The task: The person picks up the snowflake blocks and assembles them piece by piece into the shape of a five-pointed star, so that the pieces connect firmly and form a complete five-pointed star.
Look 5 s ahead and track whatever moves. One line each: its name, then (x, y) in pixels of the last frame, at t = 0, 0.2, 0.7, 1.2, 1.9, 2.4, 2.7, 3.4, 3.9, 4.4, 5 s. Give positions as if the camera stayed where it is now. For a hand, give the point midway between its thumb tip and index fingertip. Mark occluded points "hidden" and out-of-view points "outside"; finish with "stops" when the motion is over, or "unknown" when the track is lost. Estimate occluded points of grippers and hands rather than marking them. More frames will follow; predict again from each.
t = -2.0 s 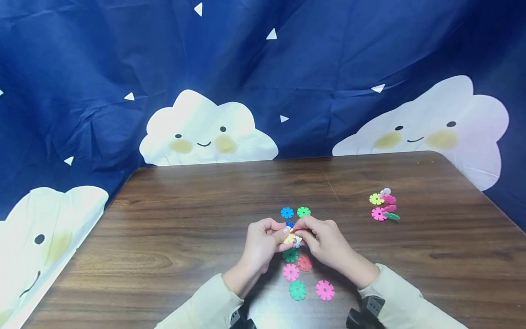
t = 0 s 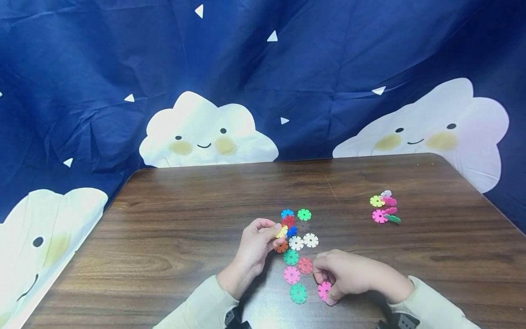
yellow snowflake block: (282, 231) (284, 233) (284, 234) (287, 235) (290, 235) (292, 234) (291, 235) (294, 234) (316, 229) (363, 232) (390, 233)
red snowflake block: (288, 221) (289, 223) (290, 224) (294, 224) (297, 223) (298, 222) (296, 222) (299, 223) (325, 219) (371, 223) (399, 225)
bright pink snowflake block: (325, 291) (326, 288) (313, 257) (306, 233) (303, 229) (304, 229) (304, 230) (305, 228) (330, 225) (376, 229) (404, 231)
left hand: (284, 225) (285, 227) (286, 228) (290, 228) (293, 227) (294, 226) (294, 229) (296, 229) (298, 235) (289, 249) (289, 247)
right hand: (333, 292) (331, 290) (317, 261) (311, 235) (308, 230) (309, 231) (309, 234) (308, 233) (332, 229) (379, 235) (407, 236)

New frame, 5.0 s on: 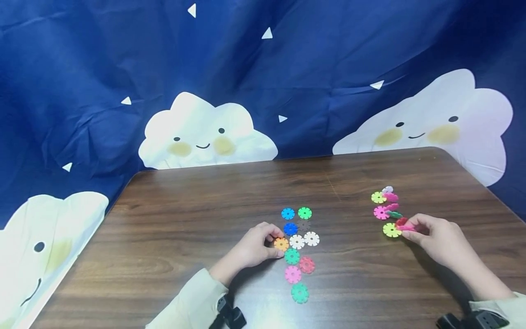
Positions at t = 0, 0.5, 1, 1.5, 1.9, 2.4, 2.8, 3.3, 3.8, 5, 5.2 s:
orange snowflake block: (281, 244) (281, 244) (281, 244) (281, 244) (280, 243) (279, 243) (279, 242) (277, 236) (280, 232) (286, 236) (288, 239)
white snowflake block: (311, 239) (311, 239) (311, 239) (311, 239) (309, 238) (308, 237) (308, 236) (310, 236) (306, 230) (297, 231) (296, 232)
left hand: (289, 246) (289, 245) (289, 244) (288, 245) (287, 245) (287, 244) (287, 244) (287, 237) (288, 230) (294, 232) (295, 233)
right hand: (409, 233) (411, 235) (361, 223) (321, 239) (315, 240) (314, 240) (314, 238) (316, 239) (310, 235) (303, 232) (304, 235)

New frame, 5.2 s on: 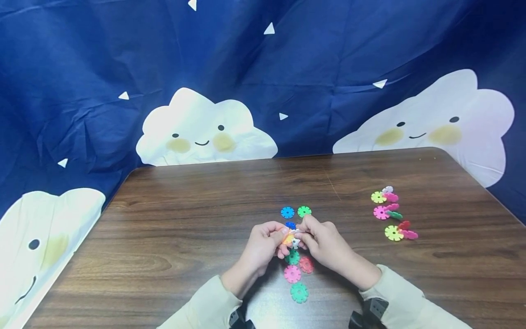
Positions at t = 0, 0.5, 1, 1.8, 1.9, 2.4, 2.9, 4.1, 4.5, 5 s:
orange snowflake block: (288, 239) (289, 233) (281, 227) (280, 227) (280, 227) (281, 232) (285, 233) (290, 236) stops
white snowflake block: (297, 232) (297, 226) (288, 218) (286, 217) (286, 217) (288, 220) (291, 222) (298, 224) stops
green snowflake block: (299, 292) (299, 292) (299, 292) (299, 286) (299, 285) (301, 281) (302, 239) (301, 234) stops
left hand: (295, 232) (296, 229) (288, 223) (286, 222) (286, 222) (289, 225) (291, 228) (296, 232) stops
right hand: (305, 235) (303, 229) (308, 261) (306, 289) (307, 288) (308, 283) (304, 245) (308, 234) stops

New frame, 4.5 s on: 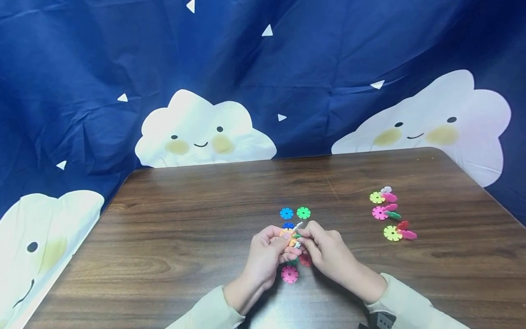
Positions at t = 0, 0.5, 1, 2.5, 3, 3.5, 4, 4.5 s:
orange snowflake block: (289, 238) (290, 236) (322, 235) (401, 256) stops
white snowflake block: (298, 226) (299, 225) (331, 224) hidden (412, 247) stops
green snowflake block: (298, 236) (301, 234) (337, 231) hidden (418, 258) stops
light pink snowflake block: (289, 274) (289, 274) (289, 274) (289, 274) (289, 274) (290, 275) (291, 273) (279, 245)
red snowflake block: (305, 260) (305, 260) (305, 260) (305, 260) (305, 260) (306, 259) (306, 260) (307, 249)
left hand: (296, 236) (299, 233) (292, 242) (296, 276) (296, 276) (296, 276) (295, 274) (287, 243)
right hand: (306, 239) (307, 235) (338, 233) (388, 245) (318, 259) (314, 261) (315, 262) (311, 249)

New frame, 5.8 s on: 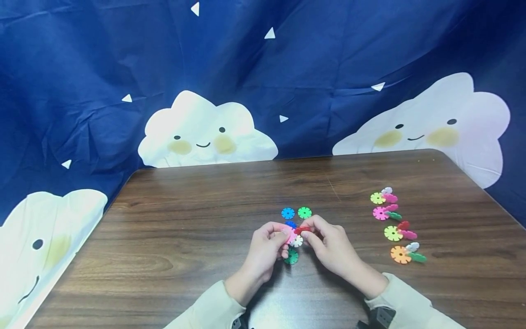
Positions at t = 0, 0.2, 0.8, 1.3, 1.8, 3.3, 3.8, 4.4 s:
light pink snowflake block: (290, 236) (291, 236) (287, 233) (282, 224) (281, 224) (286, 229) (287, 231) (287, 235)
red snowflake block: (302, 230) (303, 231) (298, 226) (287, 213) (286, 212) (290, 217) (292, 219) (294, 222)
green snowflake block: (292, 257) (292, 257) (292, 257) (292, 257) (289, 259) (303, 226) (302, 226) (300, 231)
left hand: (297, 232) (299, 233) (292, 230) (286, 224) (285, 225) (290, 230) (291, 230) (293, 235)
right hand: (308, 232) (307, 233) (302, 233) (300, 260) (295, 257) (309, 226) (308, 225) (306, 230)

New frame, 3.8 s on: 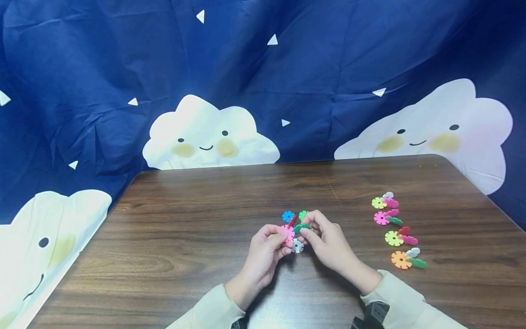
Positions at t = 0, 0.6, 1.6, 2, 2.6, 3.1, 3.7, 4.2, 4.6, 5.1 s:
light pink snowflake block: (287, 234) (287, 237) (285, 235) (280, 237) (281, 235) hidden hidden (271, 243) stops
red snowflake block: (293, 221) (294, 225) (292, 224) (288, 226) (285, 229) hidden hidden (282, 239) stops
green snowflake block: (302, 228) (300, 233) (295, 232) (291, 236) (287, 239) (284, 239) (285, 245) (289, 251) hidden hidden
white snowflake block: (298, 246) (298, 246) (298, 246) (298, 246) (298, 246) (298, 246) (297, 243) (298, 243) (298, 240) (299, 232)
left hand: (291, 233) (293, 237) (288, 232) (281, 221) (287, 224) (284, 225) (289, 230) (294, 236) stops
right hand: (308, 228) (306, 233) (304, 231) (299, 234) (293, 238) (303, 230) (300, 244) (304, 246) (301, 239) (306, 230)

